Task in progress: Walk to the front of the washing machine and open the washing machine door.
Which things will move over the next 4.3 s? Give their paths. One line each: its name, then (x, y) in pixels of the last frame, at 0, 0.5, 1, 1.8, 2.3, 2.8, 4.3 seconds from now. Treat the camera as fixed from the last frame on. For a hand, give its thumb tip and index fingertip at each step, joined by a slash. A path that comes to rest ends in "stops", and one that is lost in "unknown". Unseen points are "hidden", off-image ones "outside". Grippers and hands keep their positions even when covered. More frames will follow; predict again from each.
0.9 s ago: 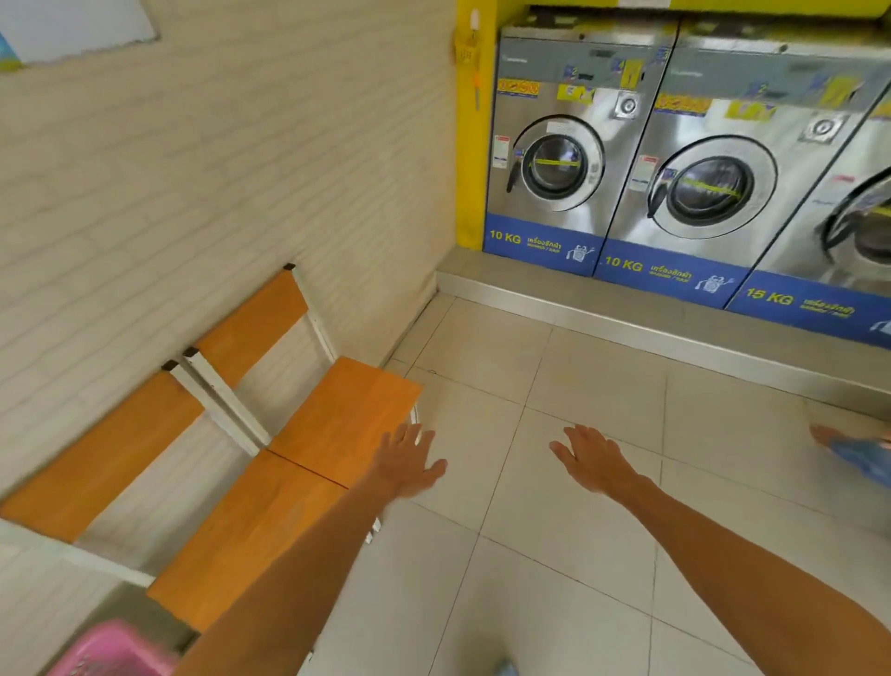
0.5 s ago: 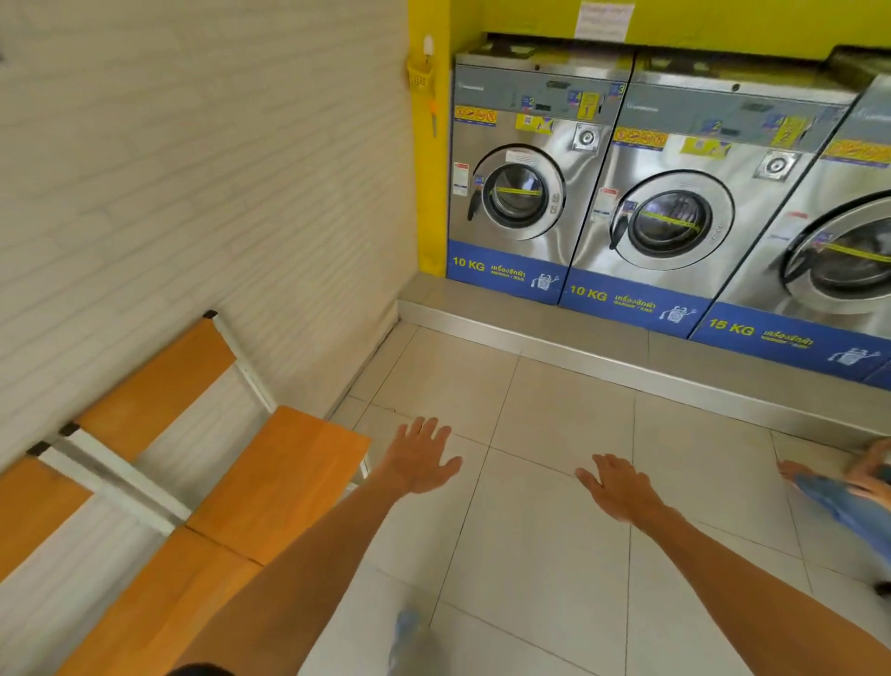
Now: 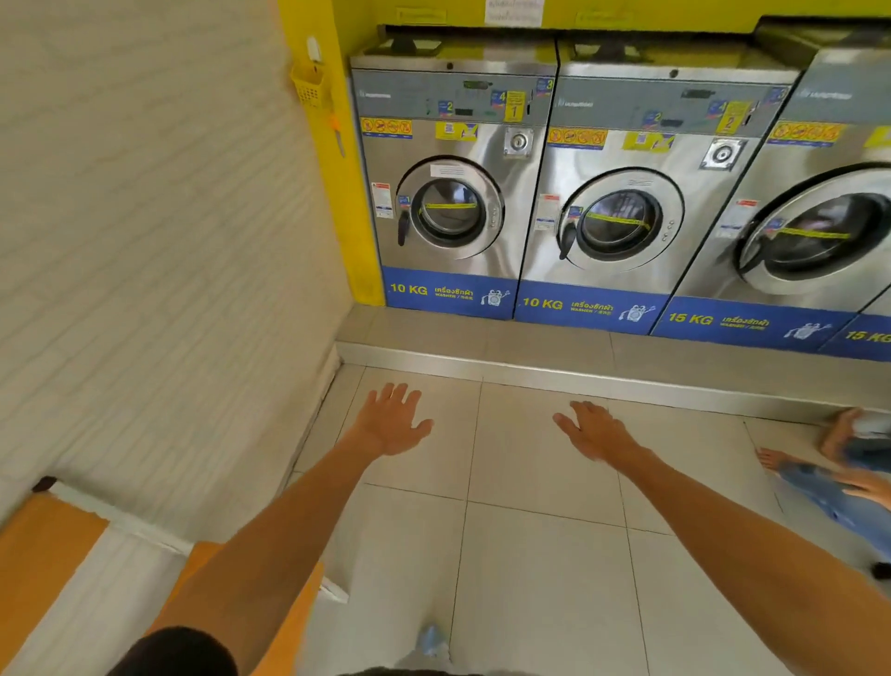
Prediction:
round steel washing machine door with glass window: (620, 220) (620, 220) (620, 220) (620, 220) (626, 220) (625, 226) (651, 250)
left hand: (428, 420)/(415, 390) (478, 313)/(468, 297) (543, 235)/(528, 228) (556, 185)/(558, 176) (557, 196)/(564, 185) stops
right hand: (558, 417)/(574, 404) (571, 321)/(585, 320) (605, 252)/(615, 249) (572, 228)/(587, 226) (562, 235)/(574, 235) (569, 247)/(576, 248) (632, 292)/(637, 284)

